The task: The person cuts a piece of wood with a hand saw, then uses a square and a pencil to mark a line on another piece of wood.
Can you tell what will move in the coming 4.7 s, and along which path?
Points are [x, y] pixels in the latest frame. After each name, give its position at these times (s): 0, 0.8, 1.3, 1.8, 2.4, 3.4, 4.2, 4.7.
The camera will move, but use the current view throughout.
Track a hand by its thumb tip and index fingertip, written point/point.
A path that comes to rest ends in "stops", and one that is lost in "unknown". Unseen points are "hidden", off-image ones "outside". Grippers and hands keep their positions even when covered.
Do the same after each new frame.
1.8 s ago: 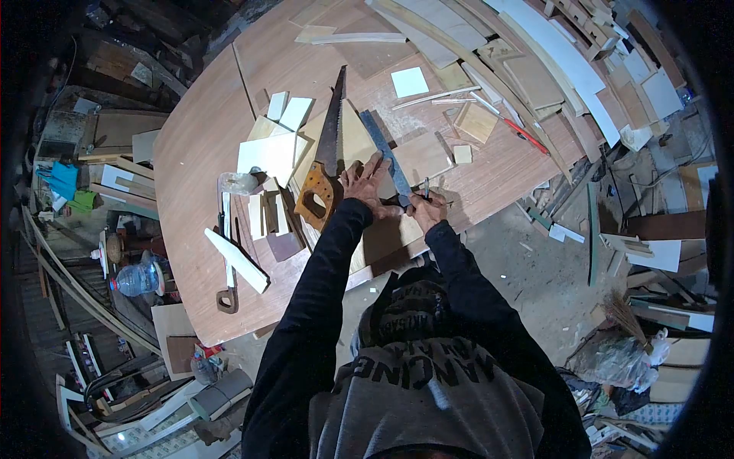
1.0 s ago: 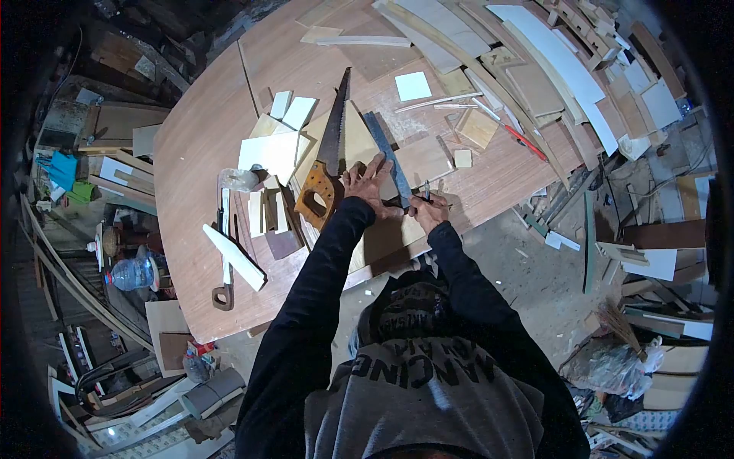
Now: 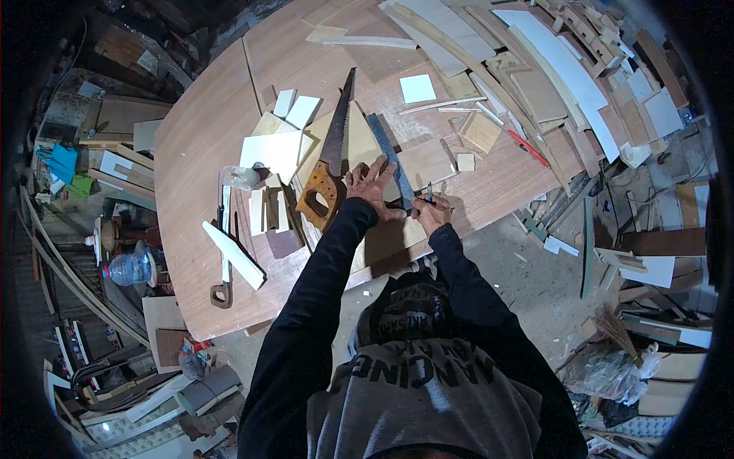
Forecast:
metal try square: [397, 166] [397, 166] [397, 165] [395, 164] [395, 165] [465, 152] [479, 118] [484, 122]
dark pencil: [430, 192] [430, 192] [442, 204] [418, 170] [421, 175] [497, 186] hidden hidden
left hand: [398, 218]/[392, 164] [400, 219]/[393, 165] [402, 219]/[393, 165] [401, 220]/[392, 164] [401, 219]/[393, 164] [392, 211]/[375, 160] [316, 185]/[298, 172] [312, 177]/[300, 171]
right hand: [413, 200]/[412, 201] [411, 201]/[412, 203] [450, 183]/[444, 193] [412, 169]/[411, 162] [418, 174]/[415, 172] [482, 186]/[480, 184] [495, 142]/[493, 130] [443, 171]/[441, 155]

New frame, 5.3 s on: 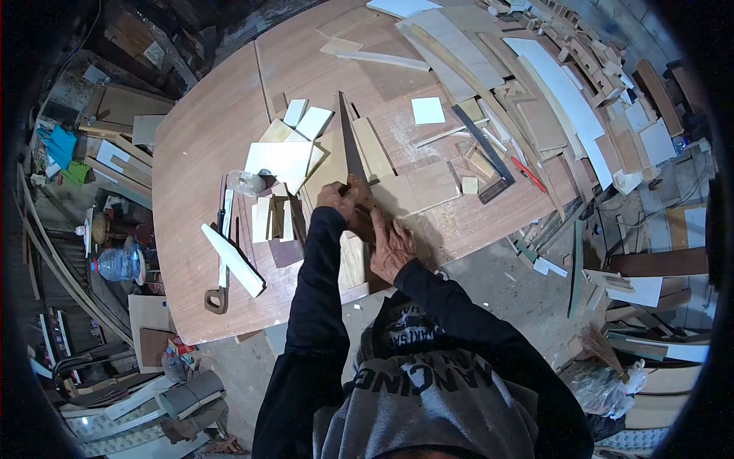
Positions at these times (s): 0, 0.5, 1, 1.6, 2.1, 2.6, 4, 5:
hand saw with orange wooden handle: [356, 172] [447, 177] [466, 227] [458, 253] [469, 250] [474, 248] [449, 251] [445, 254]
rectangular pinkish plywood strip: [399, 196] [395, 206] [403, 212] [414, 223] [412, 222] [423, 237] [403, 214] [396, 216]
left hand: [353, 190]/[346, 194] [397, 226]/[382, 181] [388, 213]/[384, 184] [399, 216]/[386, 187] [404, 219]/[387, 180] [409, 222]/[402, 198] [402, 192]/[384, 175] [396, 189]/[384, 179]
right hand: [375, 251]/[375, 212] [458, 229]/[472, 208] [485, 292]/[500, 272] [483, 320]/[492, 298] [491, 324]/[504, 304] [502, 321]/[511, 302] [472, 309]/[479, 291] [467, 311]/[471, 291]

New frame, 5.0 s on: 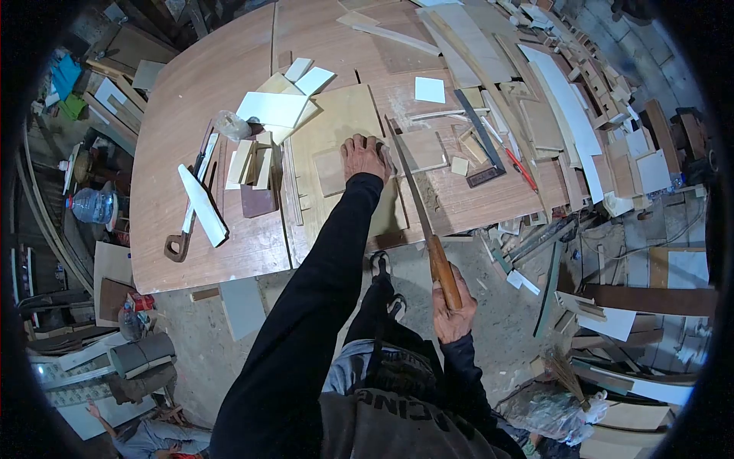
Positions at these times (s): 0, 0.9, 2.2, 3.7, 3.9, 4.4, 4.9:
hand saw with orange wooden handle: [425, 223] [420, 221] [423, 221] [422, 223] [417, 202] [426, 232] [425, 225]
left hand: [384, 153]/[373, 141] [382, 160]/[374, 145] [389, 161]/[372, 142] [398, 166]/[372, 138] [397, 166]/[373, 138] [396, 163]/[372, 138] [393, 158]/[372, 138]
right hand: [442, 287]/[449, 265] [439, 290]/[444, 264] [438, 289]/[444, 267] [440, 283]/[446, 260] [437, 274]/[443, 249] [447, 298]/[452, 278] [441, 295]/[447, 278]

